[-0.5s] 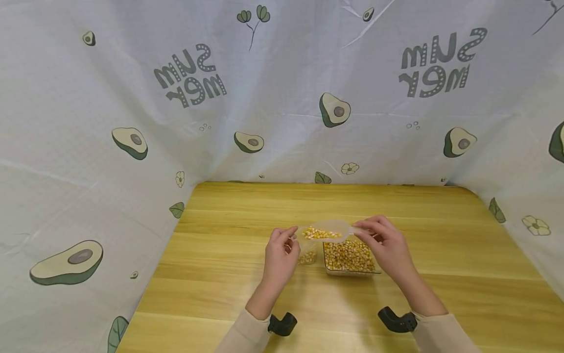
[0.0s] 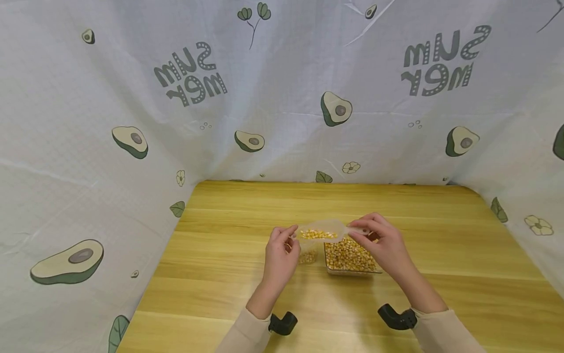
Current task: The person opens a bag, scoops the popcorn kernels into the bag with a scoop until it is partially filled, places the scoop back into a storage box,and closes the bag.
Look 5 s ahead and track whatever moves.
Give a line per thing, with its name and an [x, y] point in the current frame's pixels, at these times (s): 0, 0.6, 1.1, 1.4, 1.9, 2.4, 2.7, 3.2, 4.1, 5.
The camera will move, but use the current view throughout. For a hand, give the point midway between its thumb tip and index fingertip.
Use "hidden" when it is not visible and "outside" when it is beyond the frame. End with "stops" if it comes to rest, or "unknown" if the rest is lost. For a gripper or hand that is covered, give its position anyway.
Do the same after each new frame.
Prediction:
translucent plastic scoop: [324, 231] [324, 233] [325, 233] [326, 235] [346, 234] [366, 246] [366, 250] [365, 251] [369, 250] [362, 249]
small clear plastic bag: [307, 248] [307, 249] [306, 248] [306, 248] [306, 246] [311, 244] [317, 240] [309, 246] stops
left hand: [308, 235] [308, 235] [307, 233] [306, 234] [306, 233] [313, 230] [322, 227] [307, 235] stops
right hand: [361, 232] [358, 234] [360, 234] [362, 237] [385, 238] [404, 251] [404, 255] [402, 255] [402, 256] [390, 255]

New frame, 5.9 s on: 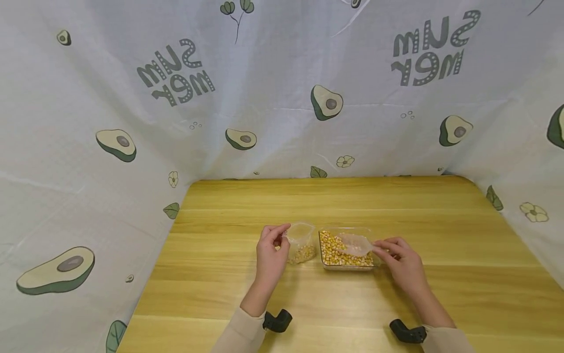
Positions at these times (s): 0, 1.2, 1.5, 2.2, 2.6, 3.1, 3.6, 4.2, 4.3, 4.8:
translucent plastic scoop: [356, 245] [355, 244] [356, 242] [352, 233] [342, 229] [326, 228] [319, 229] stops
right hand: [386, 249] [391, 247] [393, 246] [388, 235] [379, 231] [362, 226] [354, 225] [350, 222] stops

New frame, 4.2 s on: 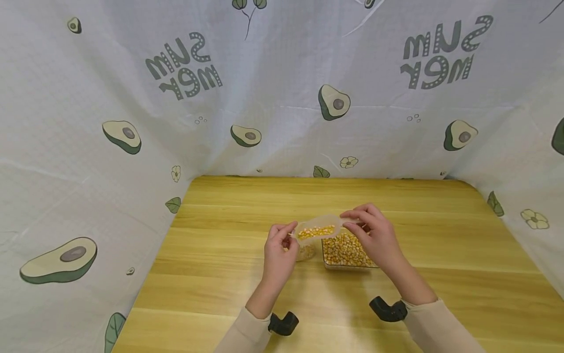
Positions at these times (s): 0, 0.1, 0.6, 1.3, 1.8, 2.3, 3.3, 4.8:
translucent plastic scoop: [322, 228] [321, 228] [324, 228] [328, 228] [336, 231] [349, 235] [362, 249] [363, 250]
right hand: [355, 223] [355, 222] [356, 221] [364, 226] [374, 233] [387, 238] [400, 254] [400, 255]

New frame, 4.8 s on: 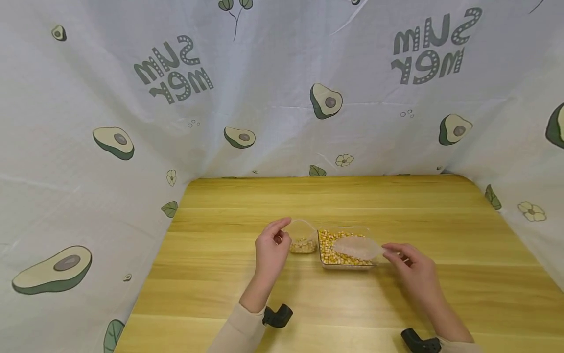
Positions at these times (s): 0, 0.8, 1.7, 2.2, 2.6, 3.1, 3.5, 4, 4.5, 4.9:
right hand: [396, 253] [405, 251] [384, 254] [389, 253] [387, 253] [383, 252] [383, 251] [386, 253] [390, 255] [390, 254]

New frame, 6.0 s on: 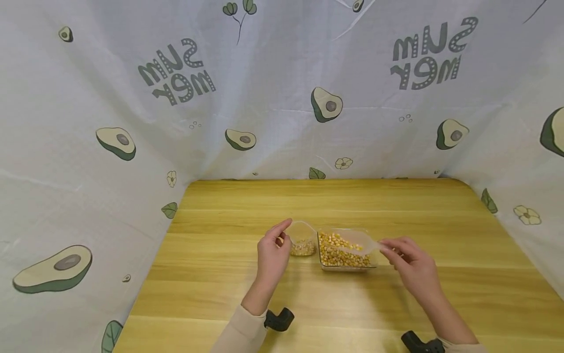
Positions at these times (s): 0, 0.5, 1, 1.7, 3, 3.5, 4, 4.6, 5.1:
translucent plastic scoop: [356, 243] [349, 236] [335, 229] [322, 227] [322, 228] [324, 230] [335, 232] [352, 235] [368, 248]
right hand: [394, 249] [386, 241] [373, 230] [358, 225] [359, 225] [362, 232] [374, 234] [393, 241] [407, 249]

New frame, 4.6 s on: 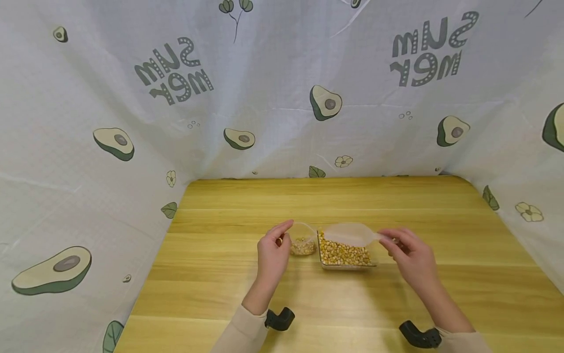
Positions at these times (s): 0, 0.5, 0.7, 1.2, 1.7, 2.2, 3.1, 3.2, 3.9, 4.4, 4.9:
translucent plastic scoop: [352, 234] [368, 247] [371, 249] [375, 252] [369, 252] [362, 253] [354, 251] stops
right hand: [393, 240] [407, 248] [411, 249] [412, 250] [404, 252] [392, 255] [382, 254] stops

